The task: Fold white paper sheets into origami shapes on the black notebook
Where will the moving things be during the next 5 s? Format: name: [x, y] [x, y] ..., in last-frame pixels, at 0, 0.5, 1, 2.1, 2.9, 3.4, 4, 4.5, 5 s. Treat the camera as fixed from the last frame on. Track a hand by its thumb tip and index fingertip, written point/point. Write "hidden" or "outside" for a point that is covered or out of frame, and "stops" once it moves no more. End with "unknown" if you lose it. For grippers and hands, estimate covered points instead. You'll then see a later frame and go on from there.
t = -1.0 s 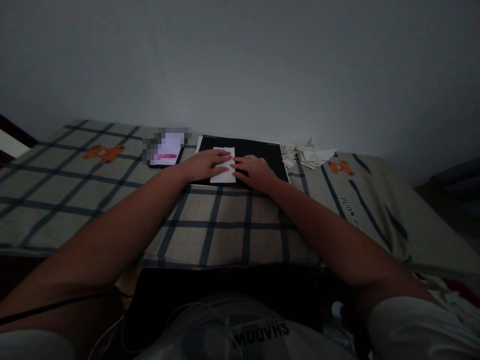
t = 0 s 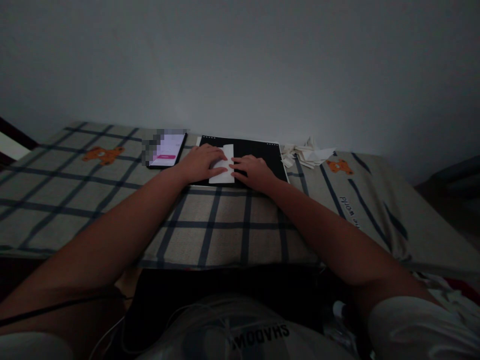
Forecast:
white paper sheet: [223, 165] [222, 165] [222, 165] [223, 165] [223, 166] [229, 164] [230, 166] [229, 168] [238, 159]
left hand: [225, 170]/[226, 161] [224, 170]/[226, 156] [225, 169]/[227, 152] [226, 173]/[227, 153] [226, 182]/[227, 152] [228, 168]/[229, 157] [228, 164]/[231, 161] [227, 165]/[228, 166] [226, 168]/[224, 161]
right hand: [232, 174]/[228, 168] [233, 174]/[228, 169] [233, 173]/[228, 168] [233, 174]/[229, 168] [234, 174]/[228, 168] [239, 172]/[232, 162] [231, 185]/[228, 171] [234, 185]/[231, 181] [250, 152]/[247, 160]

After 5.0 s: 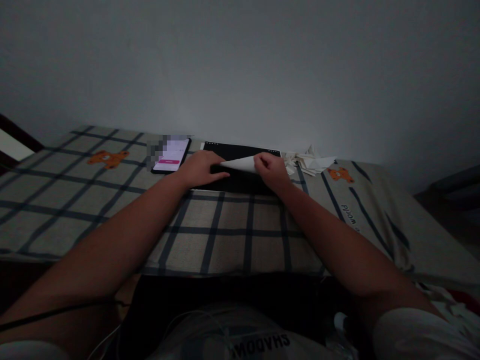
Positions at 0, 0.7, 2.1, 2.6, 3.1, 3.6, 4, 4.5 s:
left hand: [229, 174]/[227, 167] [224, 162]/[225, 148] [230, 177]/[236, 173] [229, 177]/[236, 174] [229, 177]/[237, 175] [228, 178]/[236, 175] [228, 178]/[236, 175] [227, 180]/[235, 179]
right hand: [254, 159]/[250, 166] [251, 170]/[250, 164] [243, 178]/[238, 176] [241, 179]/[236, 169] stops

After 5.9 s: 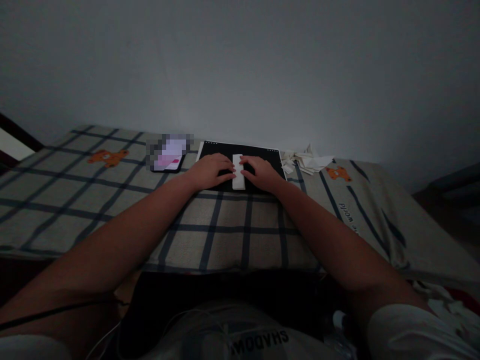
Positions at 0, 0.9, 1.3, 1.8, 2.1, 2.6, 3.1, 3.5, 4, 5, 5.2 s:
left hand: [235, 177]/[234, 172] [237, 186]/[234, 174] stops
right hand: [242, 172]/[238, 164] [240, 182]/[237, 169] [244, 173]/[238, 174] [242, 172]/[236, 166] [241, 172]/[236, 165] [243, 170]/[238, 164] [244, 168]/[238, 161] [242, 163]/[237, 162] [241, 167]/[236, 162] [239, 175]/[237, 168] [239, 175]/[236, 168]

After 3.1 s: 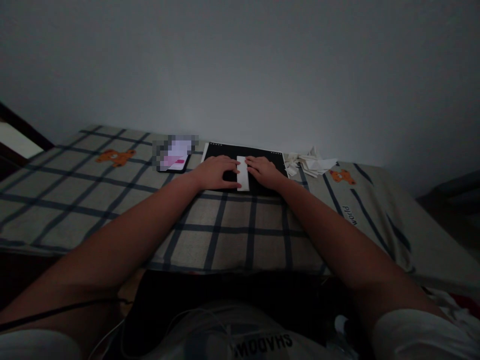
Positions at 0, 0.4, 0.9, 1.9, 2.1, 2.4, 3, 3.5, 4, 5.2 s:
right hand: [248, 169]/[242, 162] [246, 164]/[240, 163] [245, 169]/[240, 163] [243, 176]/[241, 169] [243, 176]/[240, 169] [243, 176]/[238, 167] [243, 176]/[237, 167] [245, 170]/[239, 164] [244, 174]/[239, 167] [244, 184]/[240, 166]

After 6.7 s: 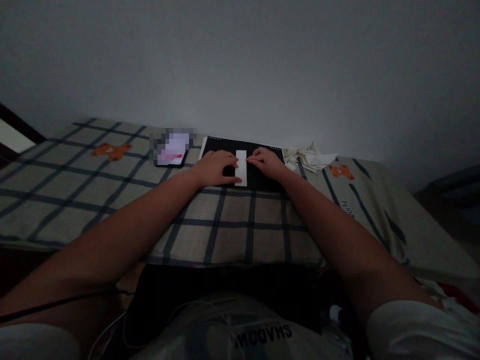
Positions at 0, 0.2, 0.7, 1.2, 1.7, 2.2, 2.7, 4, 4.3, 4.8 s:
white paper sheet: [241, 168] [241, 168] [241, 168] [240, 168] [240, 169] [240, 169] [240, 165] [242, 156] [242, 157] [239, 153]
left hand: [241, 182]/[237, 169] [241, 182]/[236, 169] [241, 182]/[237, 169] [241, 182]/[237, 169] [240, 182]/[235, 169] [240, 181]/[235, 169] [239, 176]/[237, 169] [245, 161]/[245, 155] [245, 163]/[243, 156] [241, 157]/[230, 151]
right hand: [248, 160]/[244, 162] [248, 157]/[244, 160] [247, 155]/[243, 158] [247, 153]/[245, 155] [244, 166]/[240, 156] [244, 181]/[240, 163] [243, 170]/[244, 163] [243, 158]/[241, 159] stops

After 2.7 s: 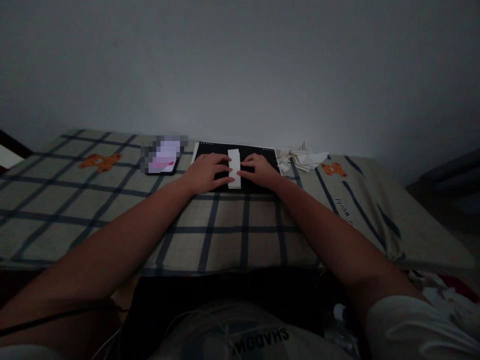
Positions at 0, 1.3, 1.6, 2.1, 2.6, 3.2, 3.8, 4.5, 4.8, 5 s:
white paper sheet: [234, 169] [234, 160] [234, 161] [231, 157] [234, 157] [233, 154] stops
left hand: [232, 181]/[231, 173] [237, 166]/[237, 159] [237, 167]/[235, 161] [233, 162]/[222, 156] [230, 158]/[224, 158] [225, 153]/[224, 157] [226, 157]/[222, 145] [234, 163]/[228, 162] [234, 164]/[225, 166] [233, 164]/[226, 166]
right hand: [237, 173]/[238, 167] [235, 162]/[234, 163] [236, 162]/[235, 162] [235, 161]/[243, 163] [238, 158]/[243, 160] [240, 154]/[242, 158] [239, 156]/[245, 153] [240, 160]/[242, 155] [239, 161]/[241, 155] [235, 164]/[238, 162]

